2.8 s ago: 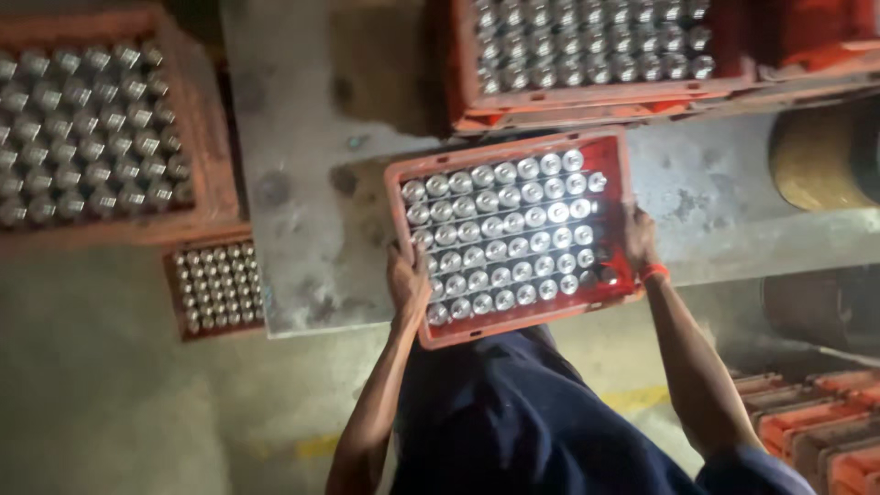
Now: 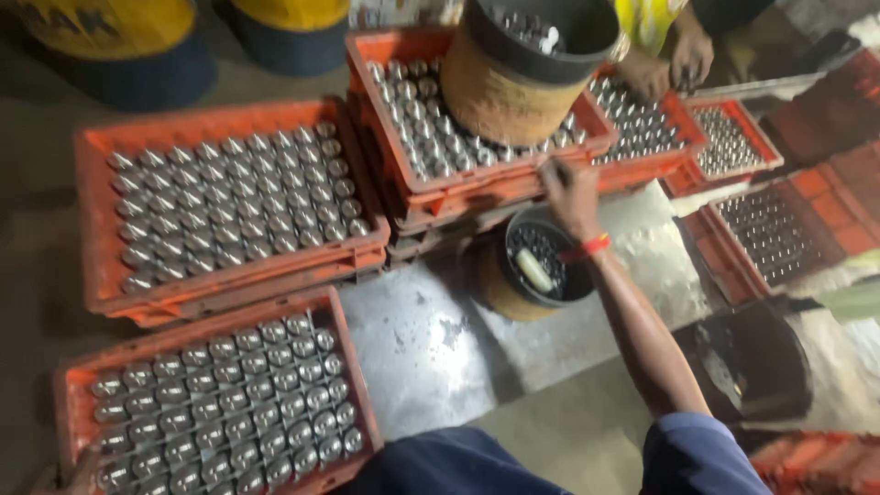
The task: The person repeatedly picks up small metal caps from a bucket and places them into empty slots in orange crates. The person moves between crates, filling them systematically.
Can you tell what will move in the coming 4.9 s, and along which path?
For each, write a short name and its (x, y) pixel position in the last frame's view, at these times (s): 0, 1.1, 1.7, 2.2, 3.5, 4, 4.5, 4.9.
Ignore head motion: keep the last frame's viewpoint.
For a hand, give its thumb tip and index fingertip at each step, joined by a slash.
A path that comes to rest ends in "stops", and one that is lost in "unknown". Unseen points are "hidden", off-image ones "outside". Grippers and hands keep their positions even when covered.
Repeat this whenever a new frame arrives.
handful of small dark metal caps: hidden hidden (527, 276) (537, 275) outside outside outside outside
left hand: (105, 433)/(103, 461) (102, 428)/(91, 451) (102, 432)/(86, 466) (101, 433)/(88, 460) outside outside outside outside/(153, 491)
right hand: (542, 162)/(545, 168) (497, 290)/(503, 294) (519, 241)/(513, 250) (533, 241)/(525, 248) (130, 477)/(137, 475) outside outside (154, 490)/(151, 482)

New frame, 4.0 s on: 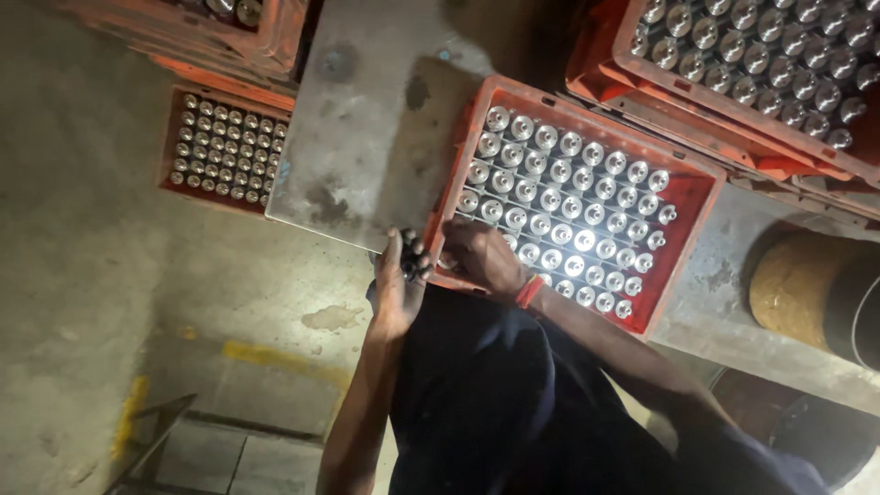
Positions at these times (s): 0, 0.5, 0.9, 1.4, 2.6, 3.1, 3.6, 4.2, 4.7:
handful of small dark metal caps: (411, 256) (413, 254) (449, 254) (443, 246) (437, 228) (458, 231) (455, 220) (438, 224) (437, 270)
left hand: (389, 234)/(409, 238) (398, 228)/(418, 223) (440, 226)/(451, 228) (441, 222)/(452, 209) (426, 194)/(439, 206) (451, 191)/(467, 199) (458, 191)/(470, 183) (426, 193)/(443, 193) (432, 246)/(445, 247)
right hand: (450, 260)/(450, 249) (445, 259)/(443, 247) (470, 235)/(466, 226) (476, 224)/(470, 215) (483, 175)/(485, 165) (498, 183)/(497, 168) (489, 186)/(492, 159) (499, 135)/(495, 119) (486, 262)/(492, 251)

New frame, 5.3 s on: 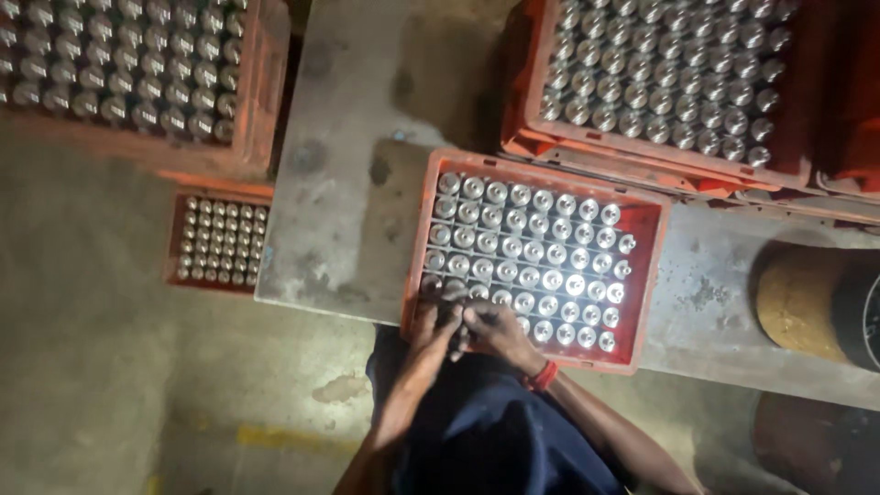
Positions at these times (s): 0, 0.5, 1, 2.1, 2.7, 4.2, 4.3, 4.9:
handful of small dark metal caps: (448, 322) (442, 325) (456, 332) (464, 334) (491, 334) (538, 342) (526, 338) (542, 341)
left hand: (452, 309)/(453, 304) (433, 302)/(443, 296) (452, 306)/(464, 317) (460, 310)/(468, 316) (490, 307)/(499, 312) (545, 335)/(549, 328) (529, 330)/(534, 324) (549, 327)/(553, 330)
right hand: (466, 310)/(461, 312) (463, 325)/(466, 313) (499, 318)/(501, 312) (509, 340)/(510, 325) (539, 324)/(536, 316) (578, 340)/(576, 333) (582, 352)/(578, 340) (578, 346)/(574, 333)

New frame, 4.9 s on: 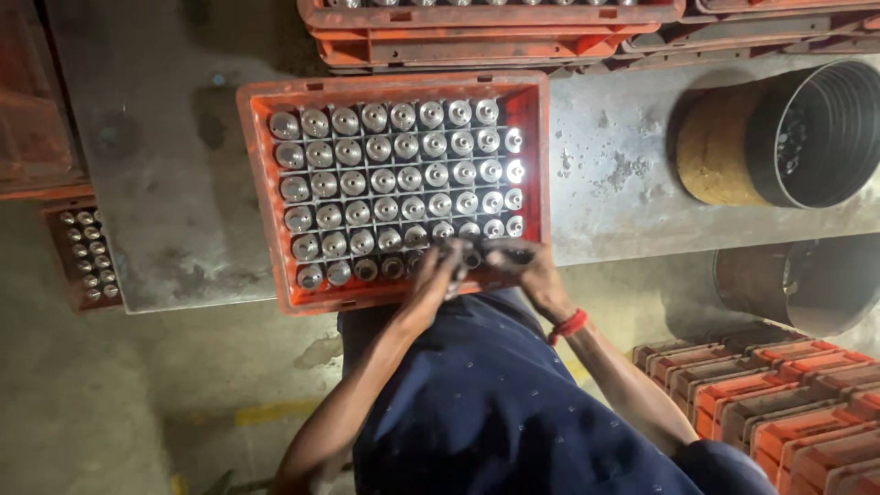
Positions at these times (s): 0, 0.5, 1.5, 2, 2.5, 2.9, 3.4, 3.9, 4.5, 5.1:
handful of small dark metal caps: (455, 264) (423, 265) hidden hidden hidden hidden hidden hidden hidden hidden
handful of small dark metal caps: hidden hidden hidden hidden hidden (724, 129) (734, 131) (764, 138) (381, 254) (337, 253)
left hand: (457, 248)/(467, 248) (432, 242)/(439, 246) (399, 234)/(400, 232) (315, 229)/(307, 231) (307, 222)/(300, 226) (308, 231)/(301, 235) (314, 251)/(305, 255) (331, 251)/(312, 244) (353, 241)/(380, 235) (316, 235)/(334, 232)
right hand: (493, 258)/(489, 245) (519, 263)/(509, 245) (526, 237)/(525, 206) (727, 149)/(710, 166) (663, 128)/(710, 74) (731, 101)/(713, 98) (767, 90)/(736, 93) (816, 88)/(789, 110) (408, 221)/(400, 227) (341, 216)/(342, 201)

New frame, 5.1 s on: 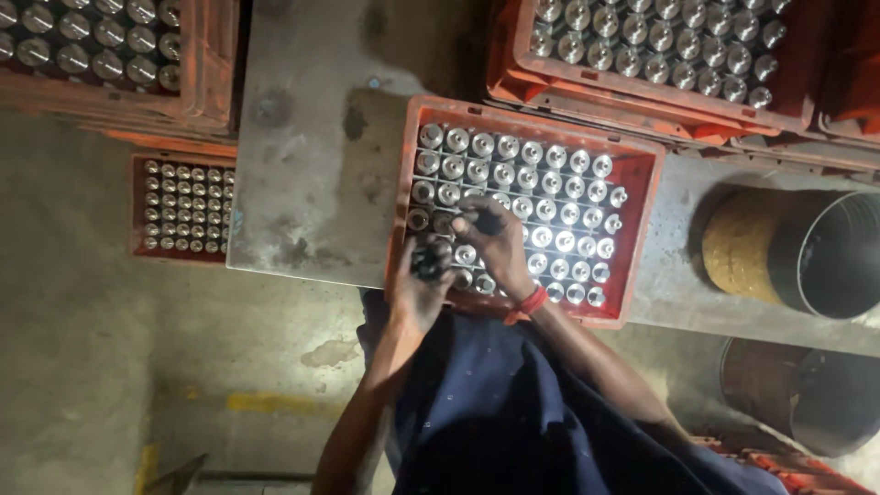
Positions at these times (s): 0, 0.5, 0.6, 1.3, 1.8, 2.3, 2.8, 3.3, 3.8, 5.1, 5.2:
handful of small dark metal caps: (429, 260) (406, 268) (417, 269) (415, 257) (426, 262) (436, 253) (422, 260) (437, 257) (413, 256) (455, 269) (460, 281)
left hand: (415, 239)/(431, 241) (395, 243)/(413, 239) (411, 244)/(425, 238) (409, 234)/(421, 227) (416, 234)/(429, 237) (427, 228)/(427, 217) (413, 233)/(428, 230) (428, 232)/(435, 226) (396, 234)/(416, 232) (460, 259)/(462, 249) (466, 260)/(466, 253)
right hand: (455, 227)/(456, 215) (439, 241)/(441, 231) (444, 243)/(443, 232) (444, 217)/(445, 210) (456, 204)/(457, 194) (454, 225)/(446, 216) (464, 176)/(449, 161) (455, 234)/(453, 222) (464, 150)/(452, 129) (475, 274)/(472, 243) (481, 270)/(479, 248)

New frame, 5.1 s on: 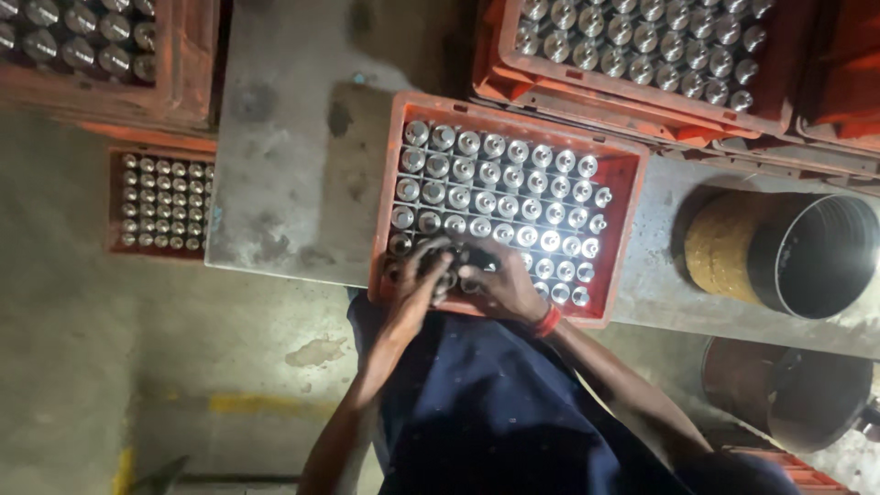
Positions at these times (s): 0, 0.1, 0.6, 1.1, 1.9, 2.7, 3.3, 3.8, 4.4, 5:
handful of small dark metal caps: (439, 268) (444, 280) (424, 277) (432, 285) (454, 289) (469, 292) (530, 328) (503, 338) (454, 292) (426, 259)
left hand: (444, 259)/(446, 248) (449, 259)/(450, 252) (430, 250)/(432, 251) (430, 256)/(446, 259) (452, 262)/(464, 269) (467, 266)/(474, 269) (527, 309)/(525, 292) (492, 315)/(504, 309) (456, 273)/(460, 257) (430, 239)/(437, 235)
right hand: (459, 273)/(456, 242) (465, 269)/(463, 247) (469, 288)/(469, 251) (496, 287)/(498, 259) (510, 289)/(517, 263) (542, 286)/(538, 265) (545, 306)/(534, 294) (557, 287)/(550, 271) (467, 267)/(460, 260) (461, 241)/(456, 212)

